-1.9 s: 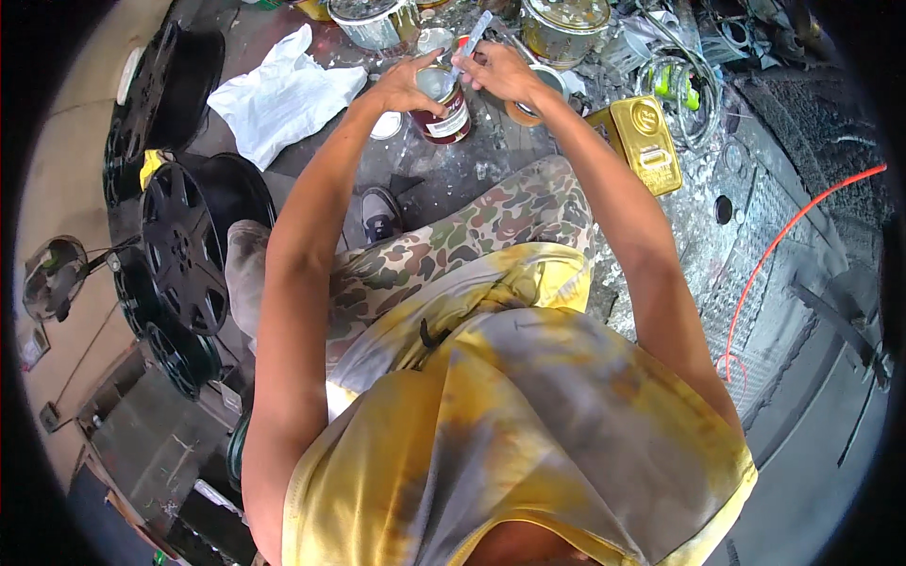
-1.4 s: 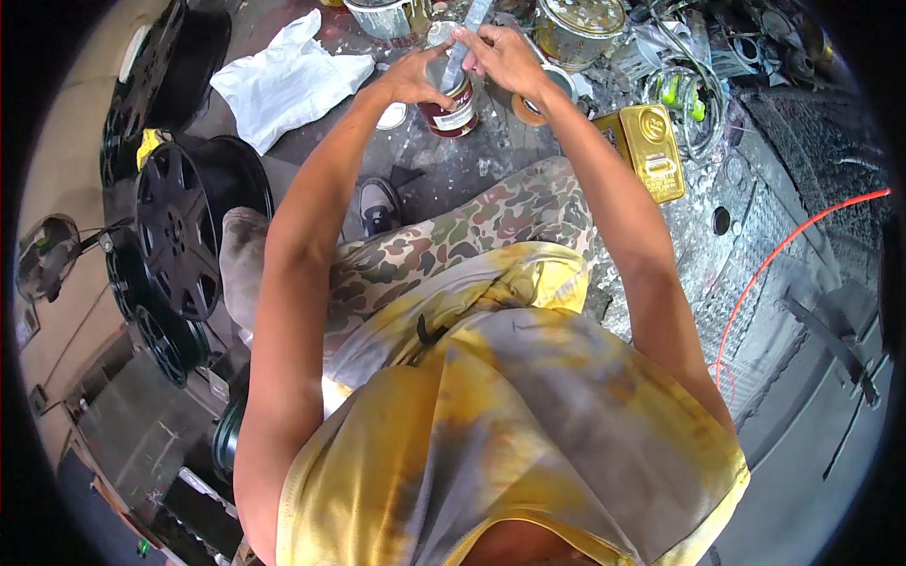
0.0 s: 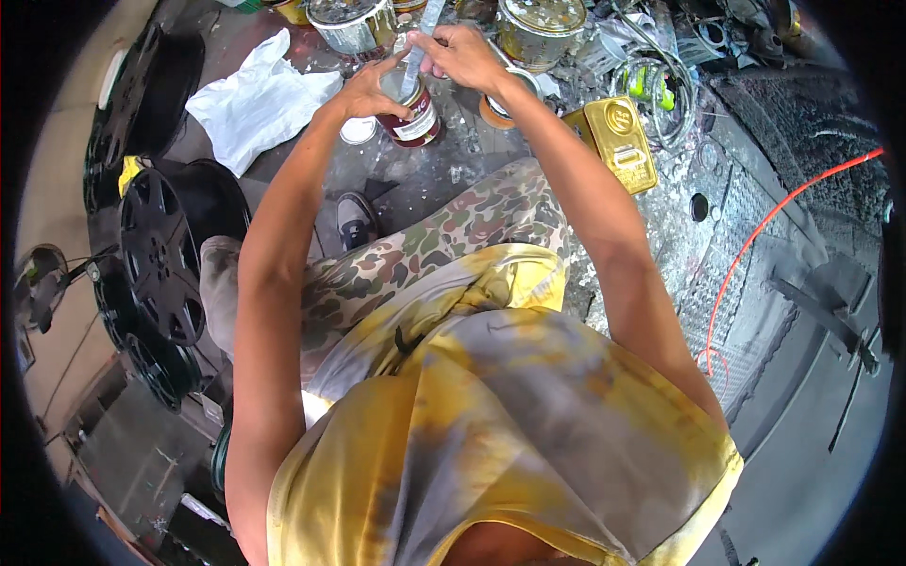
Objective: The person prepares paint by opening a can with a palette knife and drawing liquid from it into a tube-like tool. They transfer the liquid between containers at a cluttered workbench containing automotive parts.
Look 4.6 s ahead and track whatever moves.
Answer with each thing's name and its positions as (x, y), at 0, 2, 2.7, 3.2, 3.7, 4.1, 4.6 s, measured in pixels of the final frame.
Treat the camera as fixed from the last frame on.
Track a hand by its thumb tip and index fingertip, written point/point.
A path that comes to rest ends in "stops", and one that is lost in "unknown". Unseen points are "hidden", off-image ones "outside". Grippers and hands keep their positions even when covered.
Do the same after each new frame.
flat metal stirring blade: (420, 45) (452, 74) (418, 76) (406, 64) (424, 68) (441, 70) (440, 79)
left hand: (408, 116)/(401, 52) (325, 126)/(309, 98) (320, 134)/(312, 102) stops
right hand: (409, 38)/(425, 60) (437, 80)/(457, 87) (410, 73)/(430, 76) (389, 64)/(406, 64) (405, 58)/(425, 69) (425, 60)/(436, 75) (427, 75)/(440, 82)

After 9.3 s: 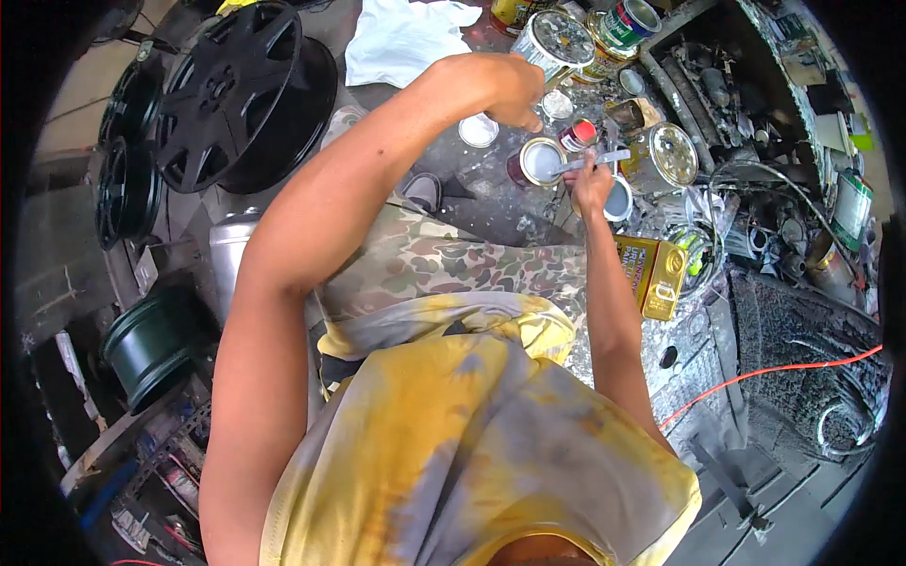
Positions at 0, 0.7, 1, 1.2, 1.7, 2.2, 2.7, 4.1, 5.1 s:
left hand: (534, 132)/(524, 103) (541, 132)/(532, 104) (535, 135)/(526, 107) (535, 134)/(526, 106) (531, 134)/(519, 106) (538, 129)/(528, 102) (531, 121)/(522, 98) (528, 118)/(523, 102) (499, 86)/(501, 63)
right hand: (586, 149)/(578, 165) (570, 148)/(575, 161) (578, 141)/(581, 153) (573, 149)/(572, 161) (586, 148)/(575, 163) (572, 152)/(576, 158) (565, 155)/(570, 169) (563, 153)/(568, 173) (573, 144)/(572, 164)

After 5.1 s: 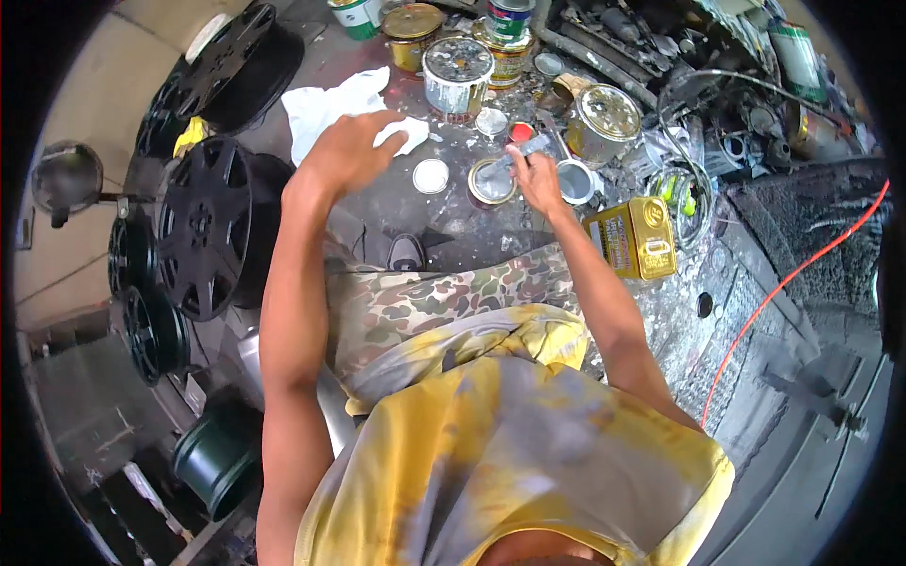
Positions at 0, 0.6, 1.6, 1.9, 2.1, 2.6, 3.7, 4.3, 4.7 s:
flat metal stirring blade: (515, 156) (514, 163) (516, 162) (512, 160) (520, 168) (530, 153) (532, 173) (504, 151) (494, 144)
left hand: (400, 140)/(398, 119) (343, 288)/(312, 233) (354, 361)/(328, 312) (365, 331)/(339, 287) (414, 269)/(399, 231) (448, 159)/(441, 144) (508, 145)/(508, 138) (513, 155)/(501, 158) (497, 132)/(496, 139)
right hand: (509, 152)/(520, 169) (503, 165)/(517, 180) (504, 160)/(515, 170) (507, 158)/(513, 165) (512, 164)/(524, 176) (517, 154)/(526, 170) (522, 171)/(533, 182) (541, 190)/(547, 186) (590, 183)/(593, 186)

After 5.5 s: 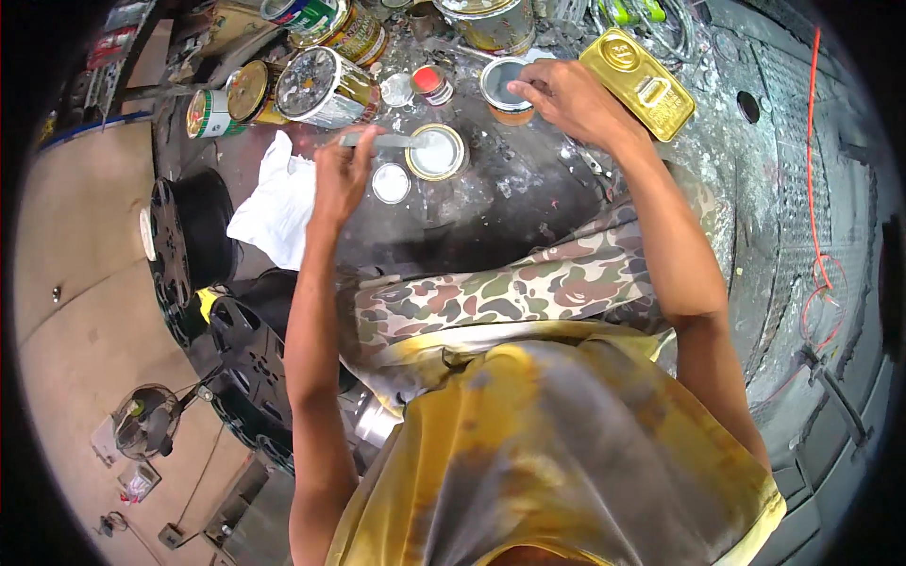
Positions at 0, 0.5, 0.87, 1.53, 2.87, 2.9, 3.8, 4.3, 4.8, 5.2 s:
flat metal stirring blade: (382, 140) (387, 145) (389, 145) (382, 153) (379, 150) (384, 157) (386, 148) (371, 158) (394, 150) (376, 156)
left hand: (373, 132)/(381, 134) (380, 136)/(386, 141) (376, 135)/(386, 145) (371, 139)/(384, 148) (364, 145)/(377, 153) (369, 148)/(380, 156) (376, 138)/(382, 143) (359, 147)/(370, 149) (396, 143)/(395, 147) (355, 140)/(370, 149)
right hand: (515, 90)/(527, 87) (517, 91)/(526, 90) (518, 90)/(532, 89) (513, 91)/(522, 88) (529, 62)/(539, 62) (528, 62)/(538, 62) (525, 68)/(529, 64) (524, 69)/(534, 68) stops

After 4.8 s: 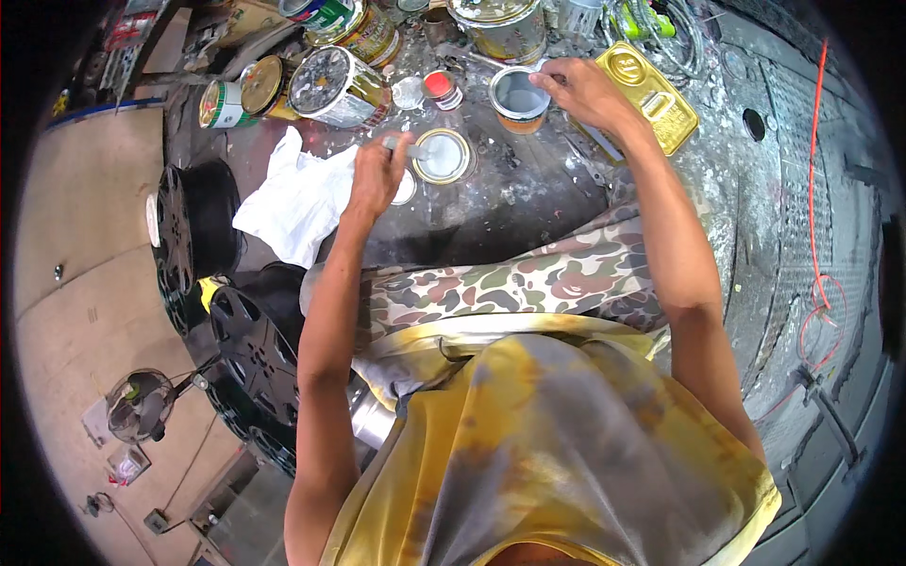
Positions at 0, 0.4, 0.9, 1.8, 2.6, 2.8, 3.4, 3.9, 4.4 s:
flat metal stirring blade: (405, 147) (387, 150) (386, 148) (398, 175) (401, 148) (407, 157) (421, 110) (438, 104) (457, 117)
left hand: (407, 140)/(405, 144) (368, 133)/(382, 144) (370, 131)/(385, 143) (381, 166)/(396, 175) (396, 134)/(397, 149) (411, 150)/(406, 155) (392, 160)/(391, 120) (438, 187)/(432, 107) (458, 179)/(437, 107)
right hand: (536, 77)/(543, 78) (536, 79)/(544, 80) (535, 84)/(547, 83) (535, 82)/(545, 83) (502, 98)/(508, 96) (475, 129)/(480, 122) (412, 112)/(438, 115) (426, 109)/(440, 108) (441, 122)/(463, 124)

